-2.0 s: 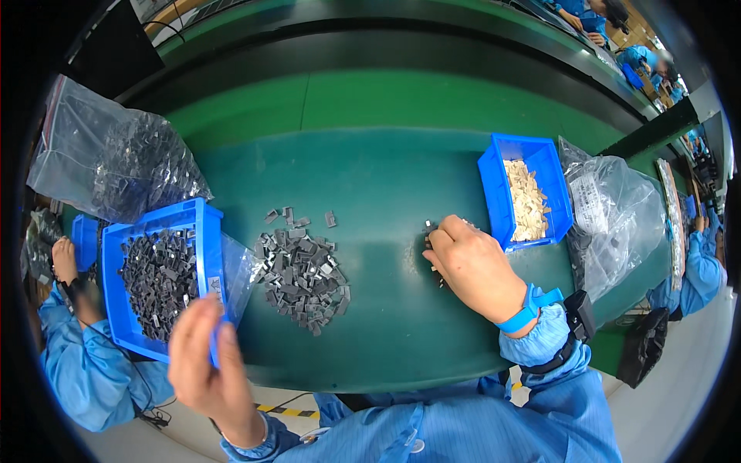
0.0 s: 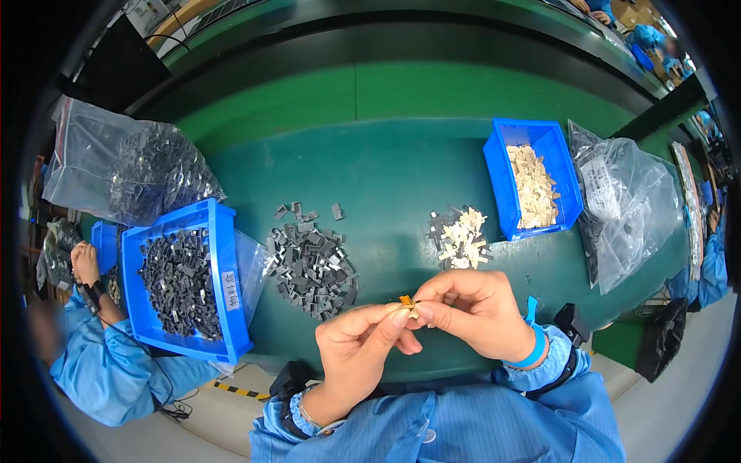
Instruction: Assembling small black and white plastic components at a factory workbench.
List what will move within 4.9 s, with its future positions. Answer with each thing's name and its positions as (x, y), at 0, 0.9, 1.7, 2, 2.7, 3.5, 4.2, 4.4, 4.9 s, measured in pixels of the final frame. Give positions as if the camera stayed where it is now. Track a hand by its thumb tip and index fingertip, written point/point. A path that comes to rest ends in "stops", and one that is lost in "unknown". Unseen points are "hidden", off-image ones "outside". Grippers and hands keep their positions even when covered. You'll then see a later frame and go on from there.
small black adhesive film with cream backing: (408, 303) (408, 303) (413, 330) (421, 334) (445, 258) (425, 300) (415, 294) stops
small black plastic housing: hidden hidden hidden hidden hidden (416, 323) (404, 306) stops
left hand: (401, 317)/(409, 306) (392, 308)/(405, 295) (394, 339)/(408, 339) (407, 348)/(421, 351) (342, 218)/(334, 210) (408, 326)/(419, 297) (402, 323)/(401, 293) stops
right hand: (425, 309)/(416, 301) (419, 308)/(412, 303) (492, 270)/(491, 265) (443, 333)/(440, 324) (455, 259)/(457, 253) (427, 330)/(438, 295) (420, 309)/(422, 301) (420, 311)/(423, 302) (415, 313)/(423, 305)

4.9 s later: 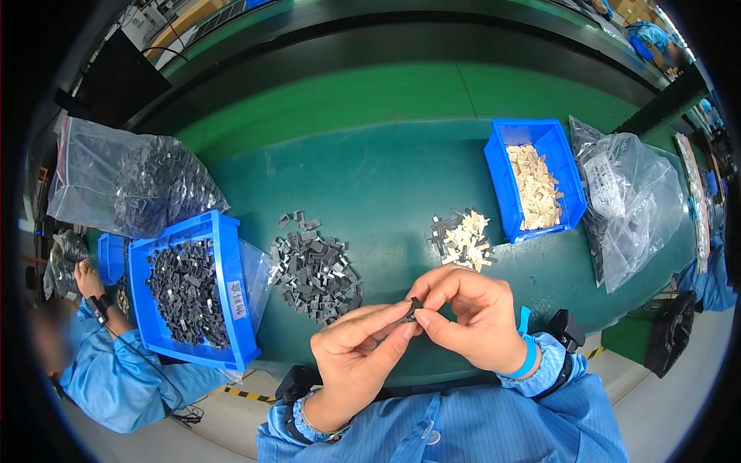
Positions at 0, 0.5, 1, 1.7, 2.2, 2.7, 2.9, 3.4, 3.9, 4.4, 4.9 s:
small black plastic housing: (410, 316) (413, 323) (420, 329) (419, 338) hidden hidden hidden hidden hidden hidden hidden
small black adhesive film with cream backing: hidden hidden hidden hidden hidden hidden (437, 261) (414, 316) (408, 316) stops
left hand: (408, 331)/(407, 304) (408, 340)/(411, 310) (422, 331)/(420, 293) (400, 349)/(415, 330) (172, 318)/(150, 293) (329, 327)/(320, 302) (390, 322)/(399, 302) (406, 327)/(429, 323) (410, 328)/(414, 316) (401, 329)/(404, 322) (398, 324)/(399, 308)
right hand: (418, 320)/(425, 312) (430, 316)/(430, 316) (423, 316)/(435, 322) (416, 351)/(434, 325) (469, 263)/(464, 248) (450, 252)/(448, 241) (440, 268)/(442, 253) (423, 333)/(424, 315) (421, 323)/(423, 307) (445, 286)/(439, 287) (421, 319)/(416, 316)

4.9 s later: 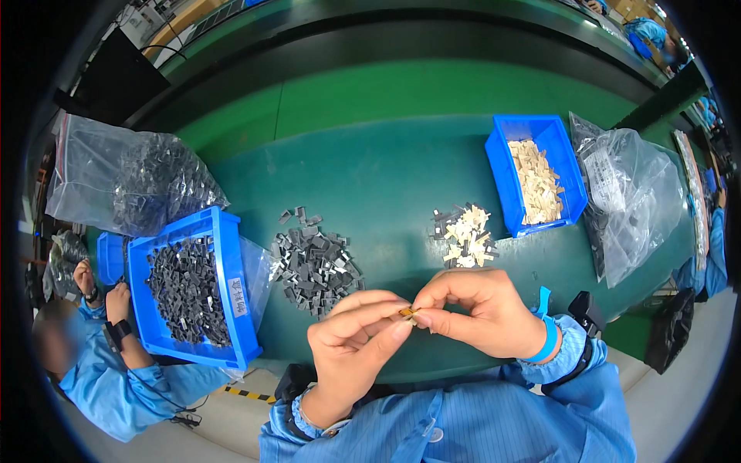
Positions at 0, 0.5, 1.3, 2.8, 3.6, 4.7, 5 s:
small black adhesive film with cream backing: (408, 314) (408, 310) (364, 294) (456, 261) (441, 265) (421, 299) (421, 302)
pile of black plastic housings: (315, 267) (315, 267) (315, 267) (315, 267) (315, 267) (315, 256) (320, 241)
left hand: (400, 321)/(401, 304) (405, 322)/(402, 304) (355, 307)/(362, 294) (435, 323)/(438, 313) (439, 314)/(442, 308) (378, 293)/(322, 245) (384, 262)/(332, 217)
right hand: (424, 314)/(418, 312) (419, 312)/(404, 305) (487, 244)/(480, 238) (458, 279)/(461, 274) (449, 274)/(456, 274) (430, 303)/(438, 299) (427, 308)/(436, 304)

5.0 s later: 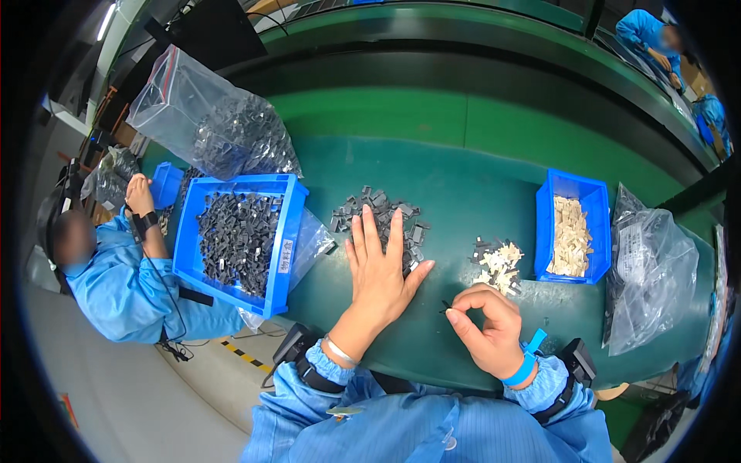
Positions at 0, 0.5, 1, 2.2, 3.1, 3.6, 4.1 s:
small black adhesive film with cream backing: (447, 306) (455, 308) (462, 310) (458, 298) (454, 280) (483, 308) (470, 291)
small black plastic housing: hidden hidden hidden hidden (435, 321) (453, 333) (439, 301)
left hand: (426, 267)/(395, 214) (384, 301)/(337, 252) (437, 283)/(421, 217) (374, 191)/(370, 187) (433, 332)/(431, 292) (435, 334)/(459, 305) (429, 314)/(443, 286)
right hand: (450, 312)/(459, 311) (458, 318)/(467, 316) (463, 310)/(470, 308) (461, 303)/(466, 302) (439, 332)/(458, 282) (458, 342)/(481, 305) (452, 319)/(470, 290)

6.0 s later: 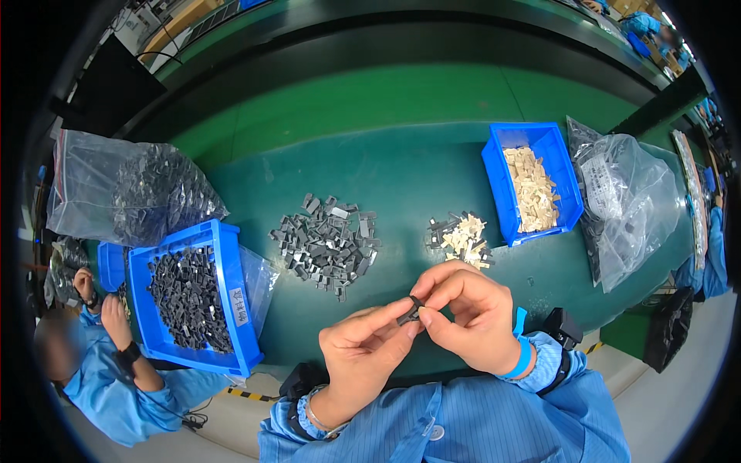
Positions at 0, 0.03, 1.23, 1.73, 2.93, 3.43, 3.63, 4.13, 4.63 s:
small black plastic housing: (409, 316) (410, 316) (413, 329) (418, 322) (217, 344) hidden hidden hidden hidden
small black adhesive film with cream backing: hidden hidden hidden hidden hidden hidden (435, 241) (424, 291) (420, 313)
left hand: (411, 329)/(404, 299) (411, 330)/(404, 300) (416, 340)/(415, 297) (417, 335)/(415, 299) (226, 352)/(208, 334) (330, 320)/(323, 294) (399, 305)/(411, 282) (417, 302)/(437, 294) (421, 318)/(424, 309)
right hand: (421, 316)/(428, 310) (421, 317)/(429, 310) (423, 320)/(431, 324) (422, 305)/(430, 323) (461, 257)/(464, 248) (452, 253)/(450, 243) (448, 255)/(442, 246) (441, 294)/(435, 273) (431, 316)/(425, 302)

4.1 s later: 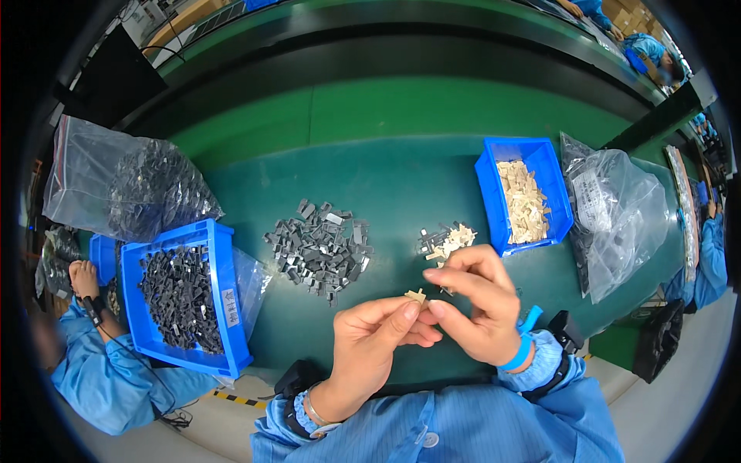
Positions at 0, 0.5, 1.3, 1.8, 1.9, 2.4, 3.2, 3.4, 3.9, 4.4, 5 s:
small black adhesive film with cream backing: (416, 297) (411, 319) (404, 310) (401, 309) (404, 308) (383, 317) (426, 328) (451, 267) (437, 269) (434, 269) (424, 271)
left hand: (408, 308)/(428, 301) (411, 324)/(414, 315) (397, 318)/(404, 309) (396, 319)/(395, 304) (398, 319)/(399, 302) (377, 328)/(370, 316) (415, 343)/(418, 331) (383, 290)/(362, 261) (361, 232)/(355, 224) (352, 244)/(340, 231) (361, 238)/(352, 232)
right hand: (431, 301)/(427, 280) (421, 323)/(416, 308) (416, 316)/(413, 309) (406, 317)/(400, 310) (409, 317)/(404, 309) (549, 200)/(552, 201) (436, 327)/(440, 320) (454, 276)/(456, 271) (442, 272)/(447, 259) (439, 270)/(444, 261) unknown

